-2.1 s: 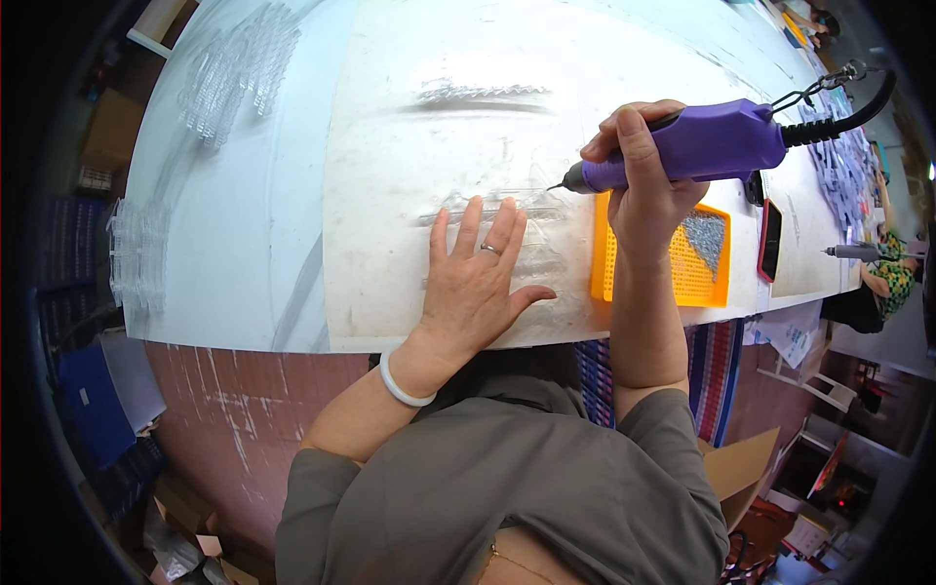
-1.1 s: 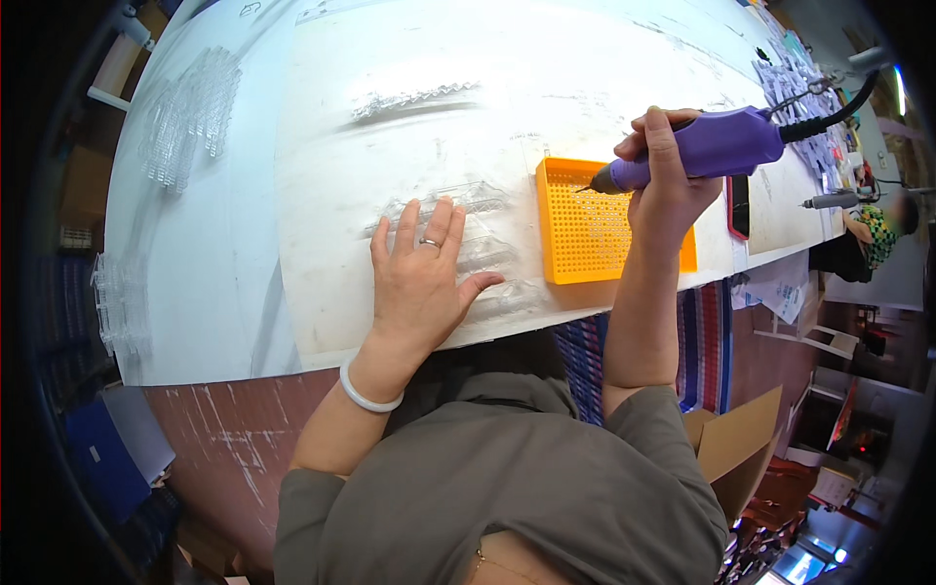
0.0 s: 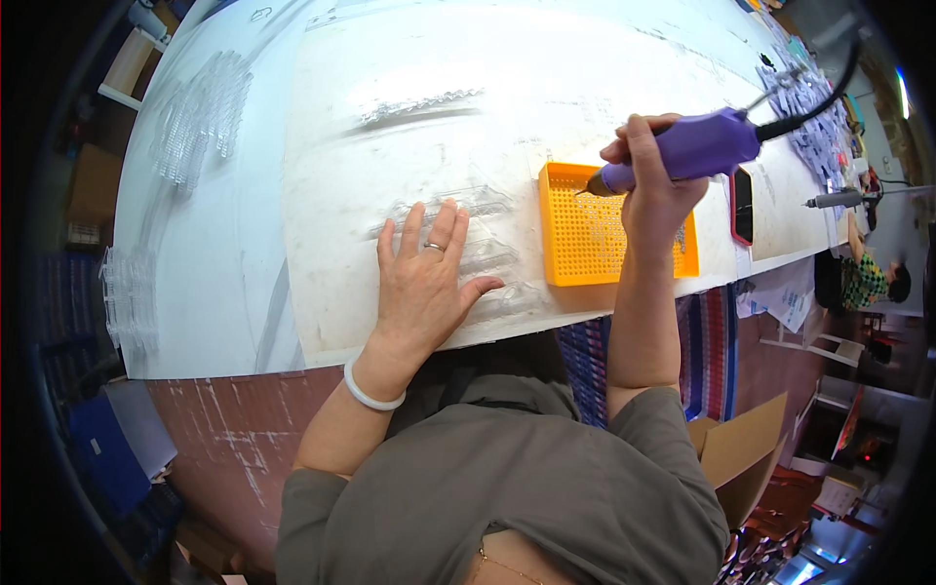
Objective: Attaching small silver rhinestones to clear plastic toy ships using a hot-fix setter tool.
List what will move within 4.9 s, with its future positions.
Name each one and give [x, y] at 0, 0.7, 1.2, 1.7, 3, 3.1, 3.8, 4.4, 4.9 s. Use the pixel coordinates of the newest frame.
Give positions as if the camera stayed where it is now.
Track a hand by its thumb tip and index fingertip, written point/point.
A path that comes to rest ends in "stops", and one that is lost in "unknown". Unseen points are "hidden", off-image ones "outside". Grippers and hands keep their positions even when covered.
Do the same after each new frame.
purple electric setter tool: [684, 151] [538, 105] [523, 106] [507, 99] [691, 159] [692, 158] [690, 155] [552, 81] [470, 74]
left hand: [493, 283]/[460, 216] [504, 285]/[467, 216] [505, 284]/[466, 216] [504, 284]/[466, 216] [496, 283]/[463, 217] [495, 283]/[462, 216] [495, 283]/[464, 216] [475, 263]/[442, 213] [412, 221]/[402, 210]
right hand: [633, 124]/[641, 121] [466, 97]/[475, 94] [452, 105]/[464, 100] [430, 106]/[439, 100] [649, 130]/[653, 129] [649, 131]/[653, 129] [640, 132]/[648, 131] [483, 62]/[494, 53] [391, 87]/[398, 77]

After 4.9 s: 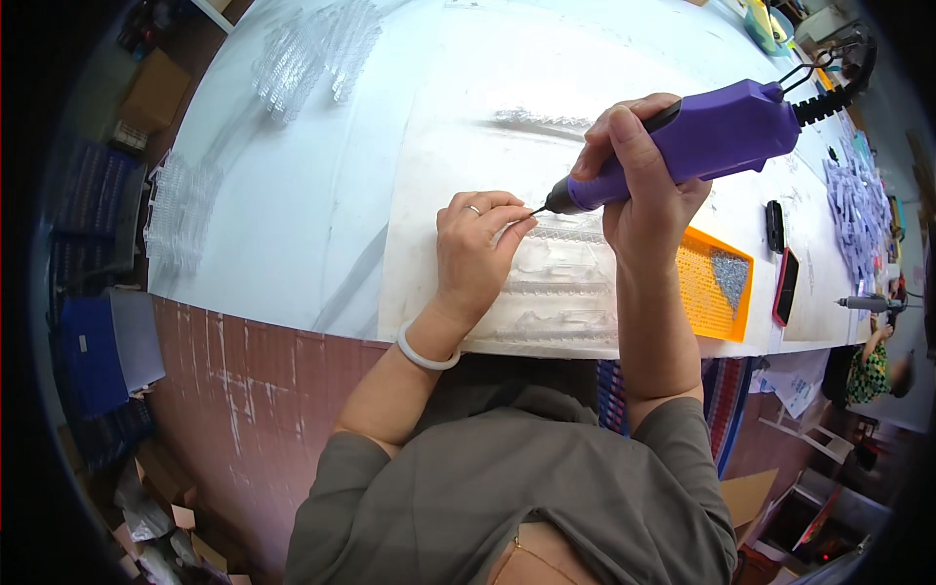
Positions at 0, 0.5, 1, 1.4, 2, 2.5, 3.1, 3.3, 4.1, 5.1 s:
purple electric setter tool: [687, 143] [685, 156] [677, 158] [654, 137] [641, 141] [668, 161] [659, 160] [657, 162] [642, 154] [615, 132]
left hand: [528, 229]/[523, 216] [527, 231]/[519, 224] [532, 238]/[522, 231] [542, 266]/[532, 233] [541, 268]/[533, 232] [513, 227]/[508, 218] [522, 231]/[515, 223] [519, 231]/[510, 224] [532, 251]/[525, 232] [522, 247]/[524, 231]
right hand: [618, 120]/[625, 113] [615, 134]/[621, 128] [587, 153]/[594, 141] [570, 123]/[576, 124] [562, 126]/[565, 126] [594, 134]/[599, 137] [594, 137]/[603, 135] [580, 146]/[591, 139] [562, 138]/[576, 132] [529, 133]/[536, 132]

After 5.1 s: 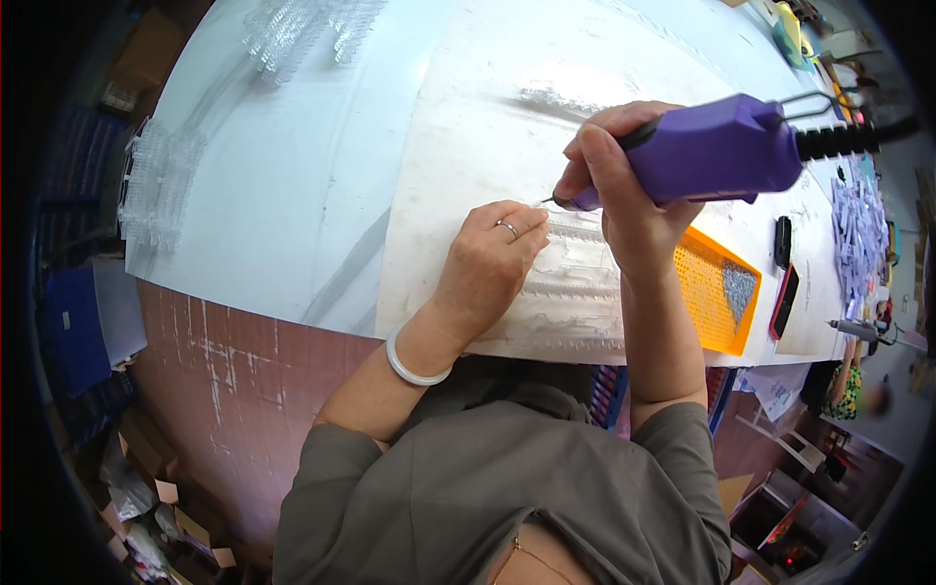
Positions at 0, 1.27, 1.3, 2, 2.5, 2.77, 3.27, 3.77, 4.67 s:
purple electric setter tool: [687, 154] [798, 315] [797, 316] [795, 318] [792, 312] [806, 340] [773, 299] [767, 294] [758, 293]
clear plastic toy ship: [553, 224] [561, 206] stops
clear plastic toy ship: [553, 284] [574, 277] stops
left hand: [539, 244]/[544, 227] [568, 293]/[582, 279] [567, 292]/[582, 278] [563, 291]/[583, 279] [567, 293]/[583, 281] stops
right hand: [587, 133]/[595, 134] [778, 283]/[786, 283] [777, 283]/[784, 282] [781, 286]/[779, 281] [772, 281]/[776, 277] [799, 302]/[803, 302] [748, 265]/[749, 259] [739, 257]/[742, 254] [702, 261]/[713, 259]

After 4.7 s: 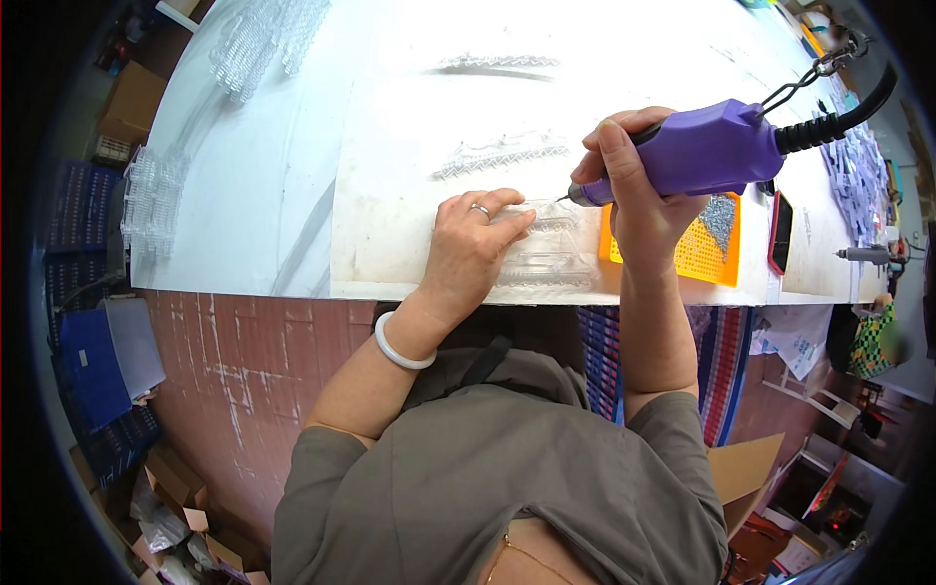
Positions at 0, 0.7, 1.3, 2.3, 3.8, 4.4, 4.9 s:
purple electric setter tool: [684, 155] [691, 146] [772, 238] [760, 221] [585, 105] [781, 264] [774, 260]
left hand: [519, 234]/[529, 216] [518, 236]/[530, 215] [540, 294]/[523, 234] [542, 293]/[532, 232] [548, 292]/[533, 231] [526, 292]/[513, 233] [529, 299]/[511, 232]
right hand: [600, 134]/[614, 131] [613, 129]/[626, 119] [741, 199]/[739, 202] [732, 178]/[744, 174] [493, 125]/[505, 119] [761, 220]/[766, 222] [751, 218]/[751, 219]

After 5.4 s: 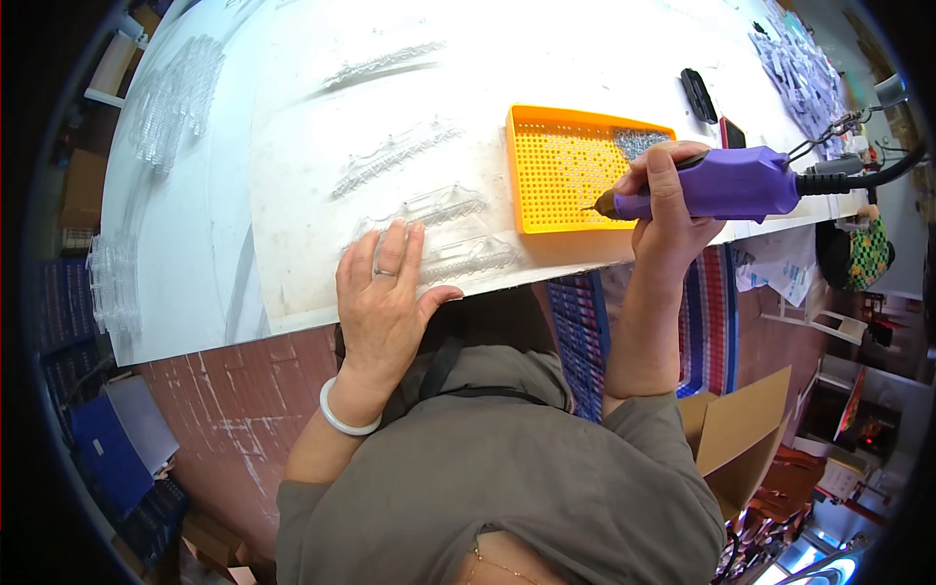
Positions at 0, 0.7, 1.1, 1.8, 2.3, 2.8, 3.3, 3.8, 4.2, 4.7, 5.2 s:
purple electric setter tool: [705, 186] [472, 122] [386, 130] [354, 128] [321, 141] [598, 129] [651, 188] [646, 190] [713, 194] [712, 174] [705, 177]
clear plastic toy ship: [417, 218] [411, 225] [410, 223] [413, 223] [415, 222] [409, 221] [400, 220] [404, 218] [378, 157] [386, 150] [386, 150]
clear plastic toy ship: [452, 260] [452, 260] [452, 260] [452, 260] [452, 260] [452, 260] [452, 260] [452, 260] [452, 260] [437, 243] [434, 242]
left hand: [451, 295]/[415, 231] [462, 298]/[421, 232] [466, 299]/[421, 230] [468, 299]/[422, 229] [470, 301]/[425, 245] [402, 254]/[378, 213] [381, 235]/[366, 208] [378, 227]/[368, 211] [349, 161]/[329, 155] [421, 263]/[439, 241] [423, 264]/[435, 242]
right hand: [654, 148]/[658, 151] [413, 101]/[425, 87] [336, 122]/[347, 114] [299, 143]/[308, 138] [273, 183]/[279, 170] [559, 82]/[587, 67] [606, 154]/[628, 139] [590, 162]/[618, 146] [664, 152]/[679, 140] [669, 132]/[670, 130] [661, 137]/[663, 134]

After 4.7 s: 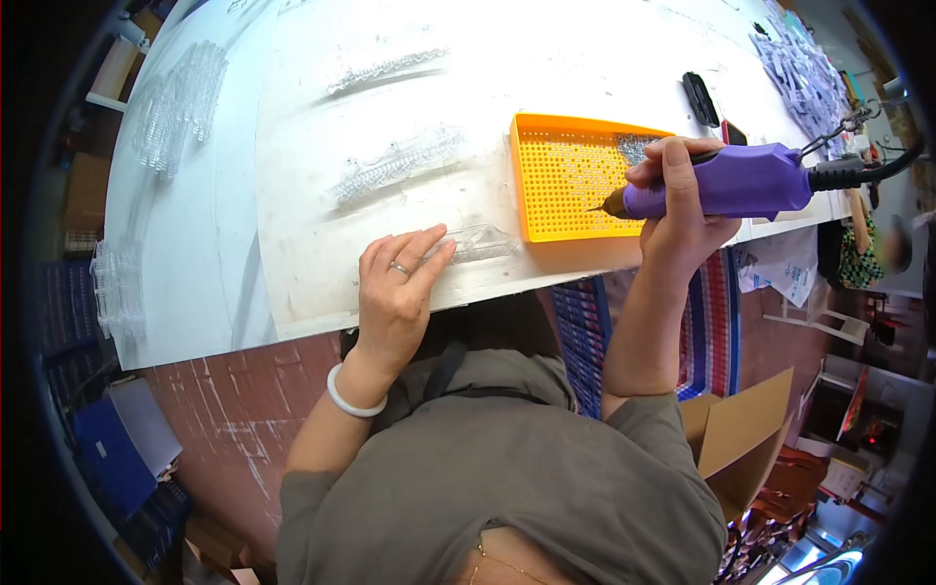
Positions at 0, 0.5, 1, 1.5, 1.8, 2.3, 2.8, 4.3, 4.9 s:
purple electric setter tool: [717, 184] [711, 187] [705, 182] [725, 209] [656, 198] [612, 195] [588, 173] [699, 159] [699, 174]
left hand: [429, 269]/[447, 249] [431, 271]/[443, 249] [426, 277]/[446, 250] [457, 291]/[469, 256] [469, 291]/[473, 253] unknown
right hand: [675, 142]/[676, 141] [667, 147]/[670, 145] [662, 146]/[663, 146] [698, 158]/[707, 156] [594, 167]/[623, 148] [543, 171]/[559, 149] [497, 161]/[513, 155] [653, 117]/[657, 118] [663, 133]/[668, 123]

